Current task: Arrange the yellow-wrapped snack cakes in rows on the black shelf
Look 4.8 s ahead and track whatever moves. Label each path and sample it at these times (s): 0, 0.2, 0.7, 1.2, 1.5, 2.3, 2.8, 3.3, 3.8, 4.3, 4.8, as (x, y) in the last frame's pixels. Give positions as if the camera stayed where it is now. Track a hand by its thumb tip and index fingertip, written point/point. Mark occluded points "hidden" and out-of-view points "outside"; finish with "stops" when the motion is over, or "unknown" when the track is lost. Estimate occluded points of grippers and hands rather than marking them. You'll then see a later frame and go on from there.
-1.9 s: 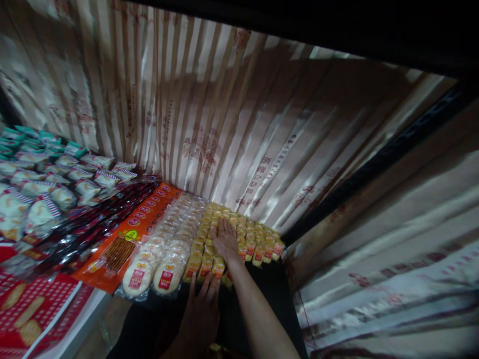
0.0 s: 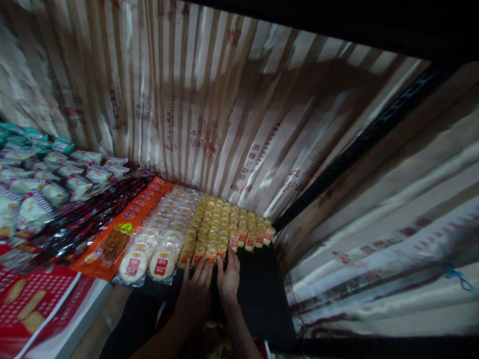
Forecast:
right hand: (221, 256)/(227, 246) (221, 255)/(227, 244) (227, 255)/(237, 242) (228, 251)/(232, 242) (229, 254)/(231, 250) (234, 248)/(232, 239) (235, 251)/(233, 242) (232, 252)/(233, 243) (235, 259)/(232, 249) (228, 263)/(225, 257) (229, 266)/(223, 259)

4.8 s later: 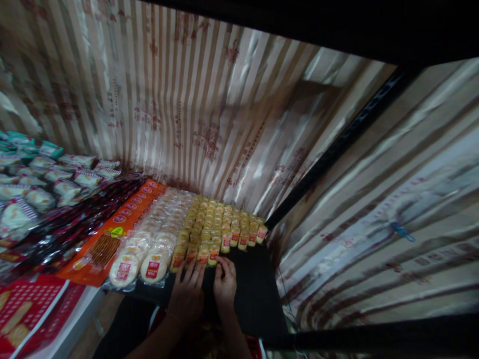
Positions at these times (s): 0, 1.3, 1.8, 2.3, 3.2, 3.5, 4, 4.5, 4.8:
yellow-wrapped snack cake: hidden hidden hidden hidden (199, 352) (210, 358) (214, 343) (237, 290) (234, 262)
left hand: (203, 287)/(206, 269) (199, 287)/(205, 270) outside outside (192, 347)/(188, 353) (202, 332)/(202, 344) (216, 329)/(213, 324) (230, 297)/(229, 278) (234, 290)/(233, 272)
right hand: (221, 265)/(215, 259) (236, 285)/(235, 273) (216, 356)/(210, 343) outside/(204, 352) outside/(201, 344) outside/(207, 346) (221, 357)/(216, 332) (240, 302)/(239, 290) (237, 269)/(237, 263)

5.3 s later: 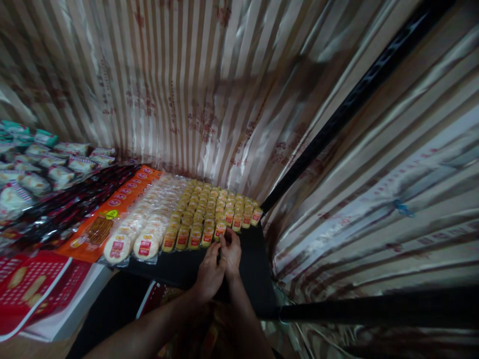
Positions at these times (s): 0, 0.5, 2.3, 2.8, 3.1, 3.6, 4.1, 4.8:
yellow-wrapped snack cake: hidden hidden hidden hidden hidden (207, 318) (207, 294) (216, 286)
right hand: (224, 235)/(226, 230) (224, 238)/(225, 228) (183, 297)/(185, 290) (181, 310)/(184, 300) unknown

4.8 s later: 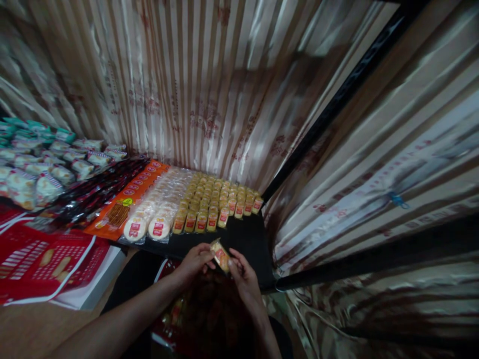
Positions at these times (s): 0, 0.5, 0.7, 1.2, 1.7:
yellow-wrapped snack cake: (222, 257) (227, 254) (238, 246) (239, 221) (234, 213)
left hand: (218, 253)/(216, 252) (225, 264)/(224, 262) (223, 260)/(224, 257) (228, 242)/(231, 229) (225, 239)/(228, 228)
right hand: (230, 260)/(228, 251) (233, 263)/(232, 256) (244, 247)/(245, 241) (243, 220)/(246, 215) (236, 213)/(238, 210)

